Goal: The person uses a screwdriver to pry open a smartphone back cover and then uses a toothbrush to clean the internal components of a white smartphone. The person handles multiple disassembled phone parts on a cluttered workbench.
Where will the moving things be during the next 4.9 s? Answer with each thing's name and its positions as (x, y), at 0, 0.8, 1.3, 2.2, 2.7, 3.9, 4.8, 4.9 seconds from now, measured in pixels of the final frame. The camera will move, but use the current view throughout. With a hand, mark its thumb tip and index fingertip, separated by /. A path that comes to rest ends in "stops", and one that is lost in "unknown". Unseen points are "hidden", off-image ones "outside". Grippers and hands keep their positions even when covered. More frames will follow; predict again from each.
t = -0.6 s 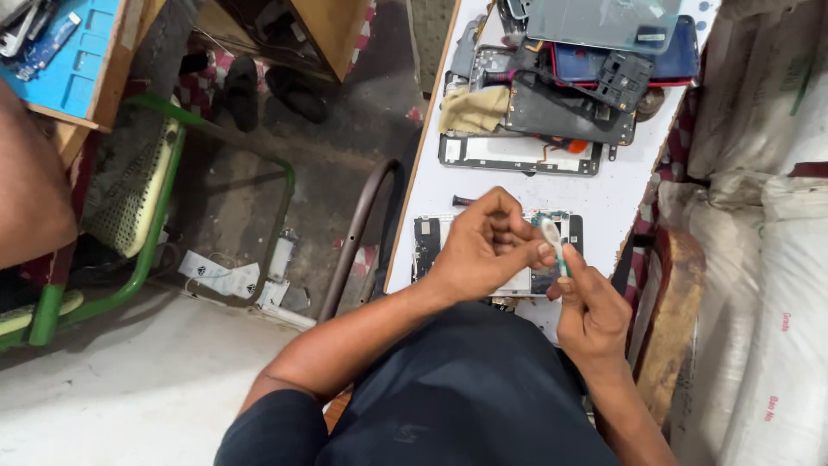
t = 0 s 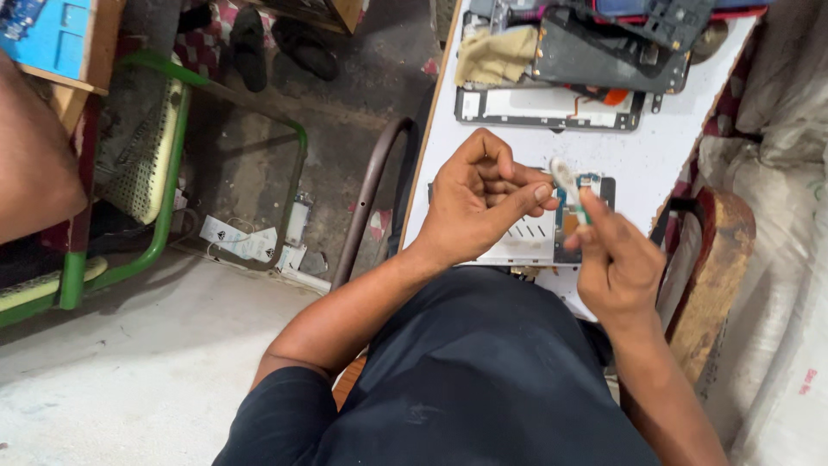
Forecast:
green and white toothbrush: (578, 211) (676, 243) (650, 217) (637, 259) (600, 242) (575, 246) (597, 244) (591, 245)
small camera module: (550, 189) (557, 203) (576, 212) (581, 229) (567, 215) (548, 210) (558, 201) (561, 203)
left hand: (534, 183)/(501, 170) (543, 200)/(544, 177) (562, 215)/(568, 192) (570, 240)/(577, 220) (558, 223)/(570, 202) (535, 218)/(549, 201) (541, 205)/(558, 186) (546, 209)/(564, 190)
right hand: (585, 229)/(583, 197) (642, 251)/(640, 239) (612, 231)/(607, 221) (587, 245)/(593, 237) (618, 245)/(583, 229) (590, 248)/(571, 249) (611, 249)/(584, 247) (603, 247)/(579, 245)

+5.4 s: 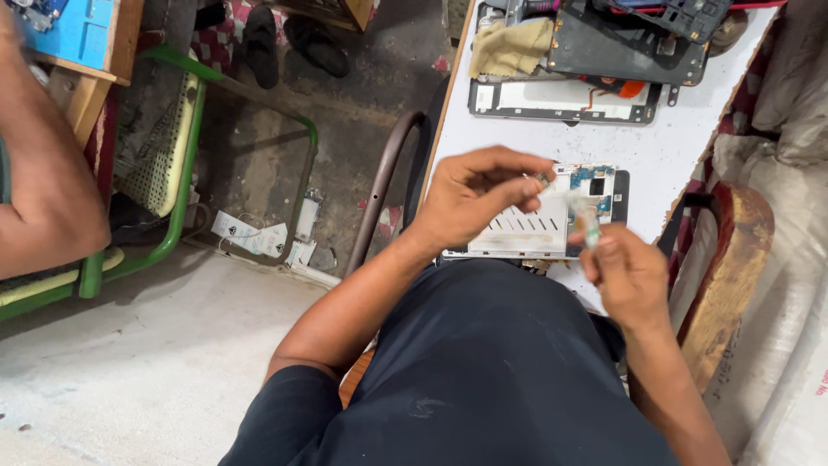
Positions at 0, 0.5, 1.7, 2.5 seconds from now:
green and white toothbrush: (590, 229) (630, 209) (665, 254) (671, 249)
small camera module: (543, 183) (576, 214) (622, 225) (605, 225)
opened white phone with blue circuit board: (524, 215) (524, 215) (548, 228) (507, 243)
left hand: (533, 186)/(548, 165) (572, 219)/(598, 173) (579, 198)/(598, 165) (565, 221)/(588, 201)
right hand: (617, 232)/(590, 238) (590, 225)/(592, 209) (605, 226)/(617, 218) (611, 233)/(626, 224)

